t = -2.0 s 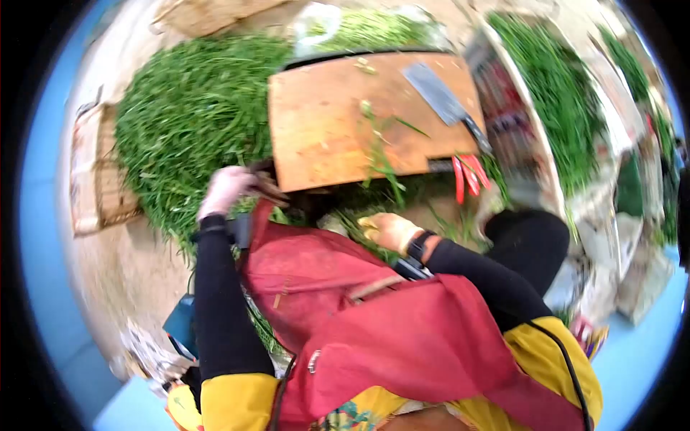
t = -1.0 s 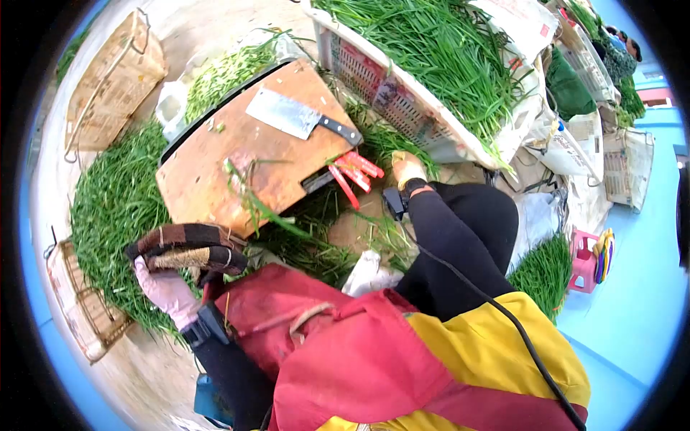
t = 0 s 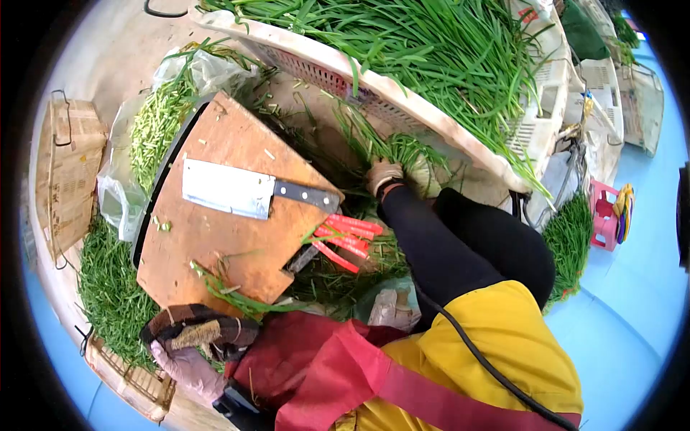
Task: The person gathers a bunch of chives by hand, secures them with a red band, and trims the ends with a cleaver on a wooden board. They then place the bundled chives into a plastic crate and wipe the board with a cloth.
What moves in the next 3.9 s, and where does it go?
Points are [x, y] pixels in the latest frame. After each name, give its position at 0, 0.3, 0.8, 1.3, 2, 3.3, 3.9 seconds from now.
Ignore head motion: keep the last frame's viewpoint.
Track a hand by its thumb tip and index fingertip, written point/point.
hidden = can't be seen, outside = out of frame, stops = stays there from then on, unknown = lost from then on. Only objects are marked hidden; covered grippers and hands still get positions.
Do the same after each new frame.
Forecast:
loose pile of chive scraps: [388, 149] [398, 195] [381, 237] [377, 239] [355, 242] [366, 246] [351, 268]
left hand: [161, 344]/[153, 331] [153, 347]/[153, 333] [152, 359]/[147, 344] [148, 364]/[140, 351] [156, 375]/[150, 362] [154, 369]/[145, 359] [151, 371]/[143, 357]
right hand: [369, 175]/[372, 162] [370, 242]/[379, 238] [414, 210]/[416, 206] [399, 241]/[405, 238] [364, 239]/[368, 244] [413, 212]/[421, 205] [382, 177]/[385, 153]

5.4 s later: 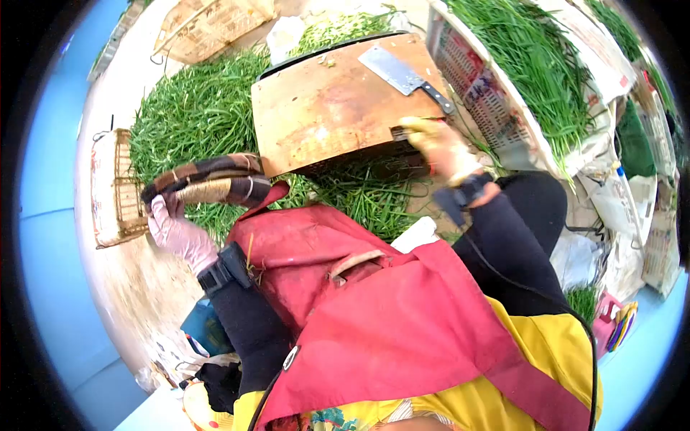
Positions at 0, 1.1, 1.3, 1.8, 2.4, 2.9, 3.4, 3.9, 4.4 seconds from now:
brown plaid cloth: [210, 183] [206, 341] [199, 348] [207, 389] [136, 367] [183, 269] [254, 297] [323, 246] [331, 216]
left hand: [154, 198]/[153, 190] [132, 360]/[127, 344] [139, 376]/[134, 361] [158, 405]/[153, 395] [91, 399]/[78, 377] [68, 294]/[60, 273] [216, 374]/[214, 369] [285, 265]/[276, 249] [287, 226]/[283, 218]
right hand: [413, 135]/[405, 121] [540, 182]/[533, 169] [528, 180]/[518, 165] [512, 175]/[504, 161] [417, 218]/[401, 182] [284, 126]/[250, 110] [451, 235]/[425, 231] [554, 187]/[553, 166] [585, 179]/[589, 182]

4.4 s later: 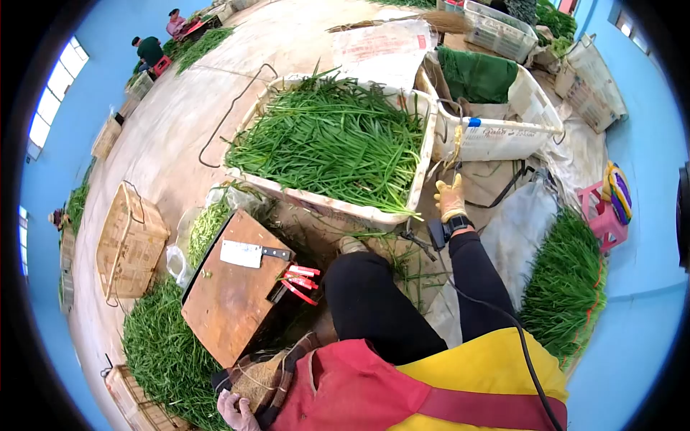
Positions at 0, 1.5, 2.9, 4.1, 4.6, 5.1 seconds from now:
left hand: [241, 399]/[236, 395] [239, 396]/[235, 394] [231, 389]/[226, 391] [238, 381]/[233, 379] [237, 388]/[235, 387] [234, 394]/[228, 393]
right hand: [440, 178]/[450, 172] [441, 243]/[434, 241] [403, 204]/[397, 204] [396, 232]/[393, 220] [333, 223]/[326, 212] outside

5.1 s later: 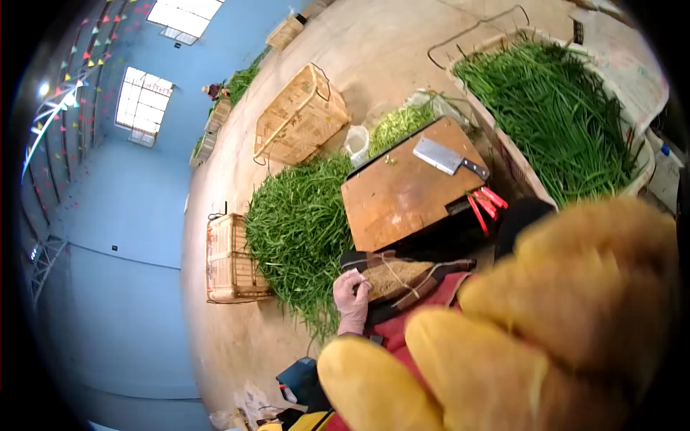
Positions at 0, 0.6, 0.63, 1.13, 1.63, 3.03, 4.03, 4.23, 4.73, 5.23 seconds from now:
brown plaid cloth: [397, 282] [395, 283] [396, 283] [396, 279] [393, 281] [410, 260] [393, 277] [392, 276] [389, 279] [368, 288]
few long chive stalks: hidden hidden hidden hidden hidden hidden hidden [578, 222] [590, 214] [408, 211]
left hand: [365, 279]/[360, 276] [365, 282]/[361, 280] [365, 282]/[361, 280] [366, 284]/[362, 281] [360, 278]/[350, 264] [361, 265]/[353, 251] [357, 270]/[350, 260] [357, 270]/[349, 260] [354, 270]/[349, 255] [414, 205]/[433, 200]
right hand: [468, 320]/[395, 322] [577, 393]/[505, 421] [584, 395]/[518, 424] [641, 216]/[624, 133] [590, 147]/[585, 135] [551, 43]/[553, 41] [585, 207]/[582, 199] [576, 225]/[586, 212] [594, 216]/[593, 218] [452, 230]/[436, 208]

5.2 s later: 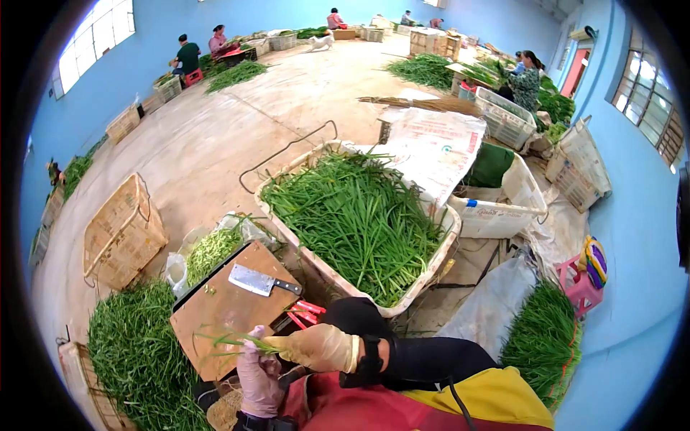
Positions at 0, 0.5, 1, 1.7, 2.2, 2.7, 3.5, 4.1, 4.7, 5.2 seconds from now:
brown plaid cloth: [226, 407] [226, 407] [226, 407] [242, 408] [248, 417] [255, 403] [255, 402] [255, 418] [214, 357] [382, 340]
few long chive stalks: [243, 343] outside hidden hidden hidden hidden hidden hidden hidden hidden
left hand: [245, 337]/[259, 328] outside/[152, 427] outside outside/[209, 419] outside [235, 403]/[223, 391] [233, 399]/[224, 386] outside outside/[185, 430] [320, 412]/[318, 402]
right hand: [283, 350]/[264, 336] [270, 363]/[257, 353] [273, 377]/[261, 371] [288, 392]/[274, 387] [287, 391]/[277, 387] [365, 273]/[373, 278] [371, 257]/[381, 256] [280, 378]/[277, 379] [230, 312]/[212, 310] [469, 327]/[458, 321]

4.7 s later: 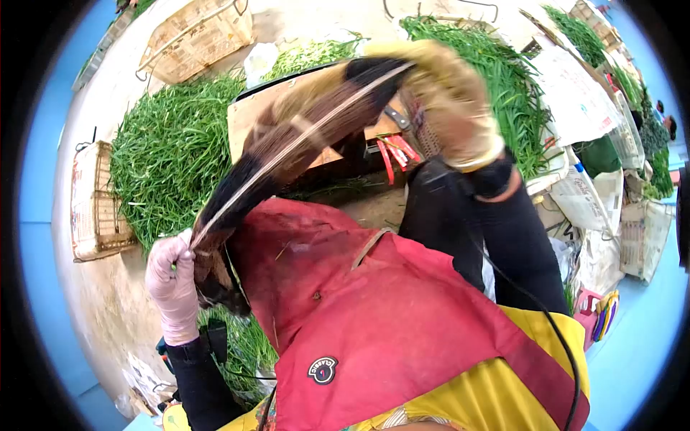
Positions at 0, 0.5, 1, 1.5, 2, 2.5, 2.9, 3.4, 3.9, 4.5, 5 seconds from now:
brown plaid cloth: [296, 140] [464, 223] [435, 225] [420, 238] stops
red band: hidden hidden hidden [385, 159] [384, 158] [339, 148] [320, 137] [323, 102] [328, 116] stops
left hand: [192, 247]/[188, 243] [388, 270]/[391, 256] [392, 223]/[390, 227] [389, 173]/[389, 175] [392, 164]/[395, 173] [323, 122]/[350, 128] [300, 103]/[312, 105] [303, 114]/[298, 112] [310, 112]/[307, 106] [326, 129]/[322, 121] [335, 139]/[332, 130]
right hand: [405, 68]/[384, 49] [552, 266]/[548, 253] [477, 173]/[468, 158] [404, 124]/[400, 120] [390, 151]/[375, 143] [374, 178]/[353, 162] [365, 165]/[349, 161] [338, 145]/[338, 144] [487, 149]/[492, 149] [504, 157]/[510, 161] [487, 164]/[518, 154]

